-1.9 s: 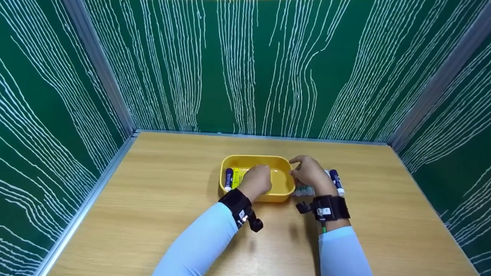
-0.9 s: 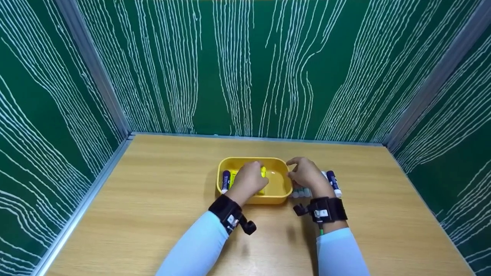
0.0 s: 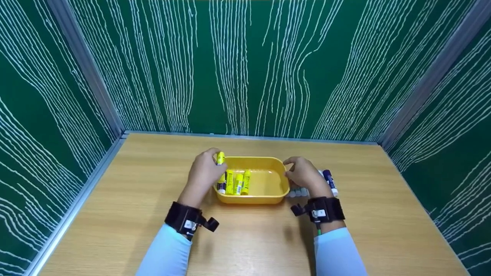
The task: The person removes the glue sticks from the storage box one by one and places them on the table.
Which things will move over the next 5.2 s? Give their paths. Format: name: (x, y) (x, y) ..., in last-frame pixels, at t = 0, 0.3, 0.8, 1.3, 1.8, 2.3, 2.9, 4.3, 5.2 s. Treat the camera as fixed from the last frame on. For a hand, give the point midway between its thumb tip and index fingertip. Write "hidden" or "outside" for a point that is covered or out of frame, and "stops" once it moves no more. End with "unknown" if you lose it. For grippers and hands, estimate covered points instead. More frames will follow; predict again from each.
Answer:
yellow glue stick: (221, 162) (214, 165) (204, 176) (208, 184) stops
left hand: (233, 156) (227, 157) (216, 165) (220, 173) (223, 173) (222, 174) (222, 174) (261, 173) (260, 176)

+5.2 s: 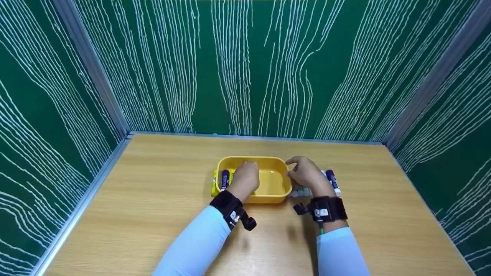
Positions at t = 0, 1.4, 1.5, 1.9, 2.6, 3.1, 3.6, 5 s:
yellow glue stick: hidden hidden hidden (257, 174) (237, 163) (225, 160) (209, 163) (209, 181)
left hand: (263, 176) (268, 180) (268, 179) (268, 169) (247, 158) (235, 153) (220, 155) (220, 172)

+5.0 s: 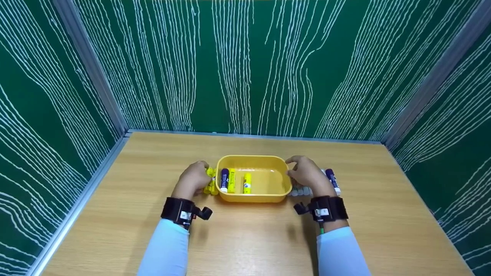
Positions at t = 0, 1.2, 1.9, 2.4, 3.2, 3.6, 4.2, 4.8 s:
yellow glue stick: (247, 183) (247, 183) (247, 183) (247, 183) (250, 179) (248, 175) (237, 161) (217, 157)
left hand: (219, 171) (221, 158) (259, 167) (262, 173) (260, 176) (259, 171) (247, 158) (228, 152)

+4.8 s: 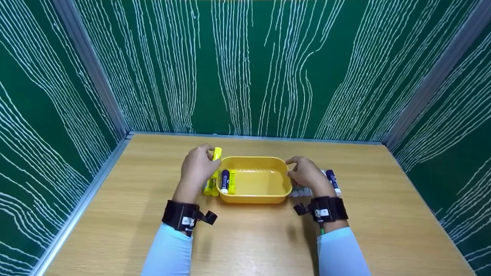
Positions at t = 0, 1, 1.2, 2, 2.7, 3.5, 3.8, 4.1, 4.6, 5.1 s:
yellow glue stick: (216, 159) (201, 180) stops
yellow glue stick: (232, 182) (232, 182) (232, 182) (232, 182) (232, 182) hidden hidden hidden (240, 179) (241, 177)
left hand: (227, 153) (212, 170) (212, 170) (211, 160) (237, 161) (243, 178) (243, 178) (247, 181) (250, 182) (251, 177)

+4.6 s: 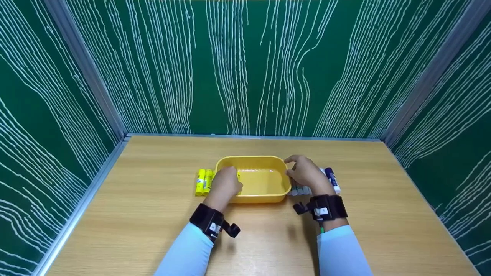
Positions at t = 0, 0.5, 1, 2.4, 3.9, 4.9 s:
yellow glue stick: (239, 179) (240, 177) (239, 168) (198, 158) (192, 180) (192, 182)
left hand: (249, 182) (250, 176) (250, 166) (207, 153) (203, 176) (203, 170)

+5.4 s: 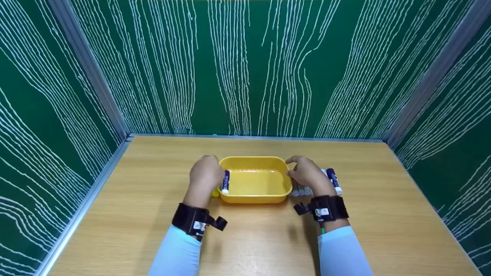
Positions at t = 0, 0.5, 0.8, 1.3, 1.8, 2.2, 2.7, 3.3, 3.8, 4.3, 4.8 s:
dark blue glue stick with white end: (226, 182) (231, 184) (234, 185) (239, 187) (242, 184) (243, 181) (241, 175) (243, 174) (239, 172) (209, 156) (188, 160)
left hand: (228, 167) (243, 176) (244, 177) (244, 177) (249, 180) (253, 180) (252, 179) (255, 181) (245, 169) (214, 154) (193, 158)

